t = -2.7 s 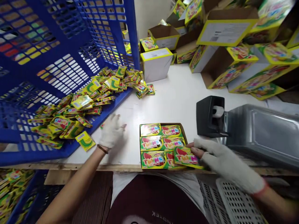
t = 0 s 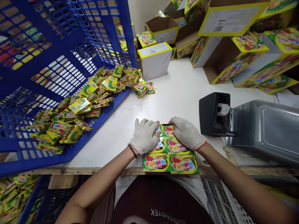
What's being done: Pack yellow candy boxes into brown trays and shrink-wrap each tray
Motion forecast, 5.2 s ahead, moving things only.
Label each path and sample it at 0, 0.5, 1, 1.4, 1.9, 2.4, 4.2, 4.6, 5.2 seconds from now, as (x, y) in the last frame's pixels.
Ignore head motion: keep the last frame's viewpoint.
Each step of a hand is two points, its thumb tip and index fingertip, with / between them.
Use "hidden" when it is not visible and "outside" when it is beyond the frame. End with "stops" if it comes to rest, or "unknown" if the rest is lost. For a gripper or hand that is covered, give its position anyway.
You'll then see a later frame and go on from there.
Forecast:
display tray filled with candy boxes: (169, 151) (166, 148) (163, 147) (165, 150) (165, 148) hidden (164, 148) stops
clear plastic lid: (269, 132) (269, 132) (269, 132) (294, 133) (292, 132) (288, 132) (290, 130) (289, 130) (293, 131)
left hand: (159, 132)/(160, 124) (175, 158)/(171, 131) (176, 172)/(172, 141) (172, 181)/(177, 155) (172, 181)/(178, 156) unknown
right hand: (173, 125)/(168, 125) (171, 173)/(170, 147) (173, 176)/(171, 146) (256, 136)/(262, 140) (251, 136)/(259, 139) (252, 133)/(259, 138) (252, 123)/(262, 129) (247, 124)/(262, 129) (294, 125)/(296, 128)

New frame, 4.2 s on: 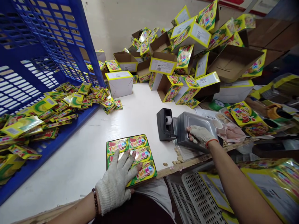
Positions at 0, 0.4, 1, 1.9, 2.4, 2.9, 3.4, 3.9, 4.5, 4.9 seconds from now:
clear plastic lid: (199, 130) (198, 130) (197, 130) (131, 133) (134, 157) (133, 160) (131, 160) stops
piece of clear tape: hidden hidden hidden hidden hidden hidden hidden hidden (174, 132) (177, 143)
left hand: (137, 192)/(141, 164) (138, 193)/(142, 164) (137, 196)/(141, 163) (105, 134)/(107, 122) (109, 140)/(110, 145) (145, 147)/(145, 140) (150, 156)/(151, 142) (154, 163)/(151, 143) (155, 167)/(151, 143) (156, 166)/(151, 143)
right hand: (184, 128)/(189, 131) (182, 129)/(189, 131) (197, 126)/(197, 128) (146, 146)/(153, 144) (140, 134)/(142, 137) (143, 138)/(143, 138) (158, 169)/(158, 166) (159, 169)/(161, 177) (173, 132)/(173, 134) (175, 143)/(176, 147)

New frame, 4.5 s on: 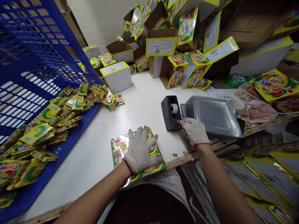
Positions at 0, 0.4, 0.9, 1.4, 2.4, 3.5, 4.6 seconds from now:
display tray filled with candy boxes: (137, 154) (138, 154) (138, 153) (138, 154) (137, 153) (139, 129) (139, 128)
clear plastic lid: (137, 154) (137, 154) (138, 154) (138, 154) (137, 153) (140, 127) (140, 127)
piece of clear tape: (181, 121) (185, 132) (168, 136) (157, 140) hidden hidden hidden
piece of clear tape: hidden hidden hidden hidden hidden (182, 133) (149, 147)
left hand: (163, 160)/(156, 136) (163, 159)/(156, 136) (164, 160)/(156, 135) (153, 146)/(156, 135) (135, 184)/(144, 174) (138, 152)/(146, 145) (147, 146)/(145, 147)
right hand: (179, 121)/(179, 123) (182, 133)/(184, 137) (169, 144)/(174, 146) (158, 146)/(165, 144) (165, 157)/(157, 148) (179, 132)/(181, 137) (145, 151)/(150, 154)

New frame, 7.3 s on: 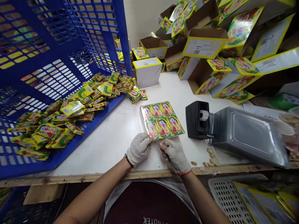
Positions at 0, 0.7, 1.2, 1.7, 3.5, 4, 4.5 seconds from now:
display tray filled with candy boxes: (161, 121) (161, 120) (156, 125) outside hidden hidden hidden
clear plastic lid: (161, 120) (161, 119) (157, 124) outside hidden hidden hidden
empty cardboard display tray: (148, 72) (148, 72) (148, 72) (148, 72) (148, 72) (156, 80) (164, 129)
left hand: (148, 141)/(154, 139) (155, 142)/(154, 140) (152, 118)/(147, 115) (213, 199)/(206, 165) unknown
right hand: (158, 142)/(161, 148) (169, 141)/(173, 140) (170, 141)/(173, 130) outside (157, 73)/(156, 71) (156, 83)/(156, 82) unknown

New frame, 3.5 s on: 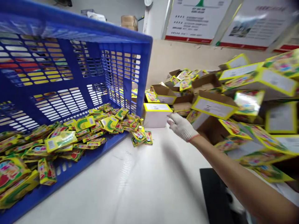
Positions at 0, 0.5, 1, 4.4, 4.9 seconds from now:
empty cardboard display tray: (157, 115) (165, 127) (172, 210) hidden outside
large blue plastic crate: (72, 96) (72, 96) (72, 96) outside outside
right hand: (169, 122)/(167, 118) (165, 130)/(165, 129) unknown

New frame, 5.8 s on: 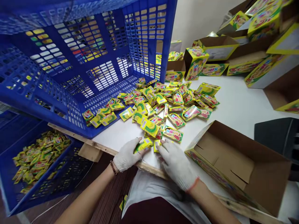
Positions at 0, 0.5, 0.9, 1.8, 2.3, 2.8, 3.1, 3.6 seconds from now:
yellow candy box: (144, 146) (151, 144) (158, 155) (164, 154) (168, 158) (154, 158) stops
yellow candy box: (158, 146) (172, 149) (176, 156) (171, 161) (168, 164) (156, 165) (156, 164) (156, 160)
yellow candy box: hidden (138, 141) (144, 145) (142, 143) (145, 145) (155, 148) (154, 152) (155, 152)
yellow candy box: (154, 134) (154, 134) (154, 134) (154, 134) (154, 134) (154, 133) (157, 138) (154, 146)
left hand: (144, 150)/(142, 140) (151, 143)/(153, 141) (147, 148)/(146, 142) (159, 154)/(163, 149) (142, 150)/(145, 140) (150, 133)/(147, 128) (149, 138)/(149, 129) (140, 122)/(144, 112)
right hand: (165, 158)/(157, 150) (172, 148)/(171, 140) (174, 152)/(172, 147) unknown

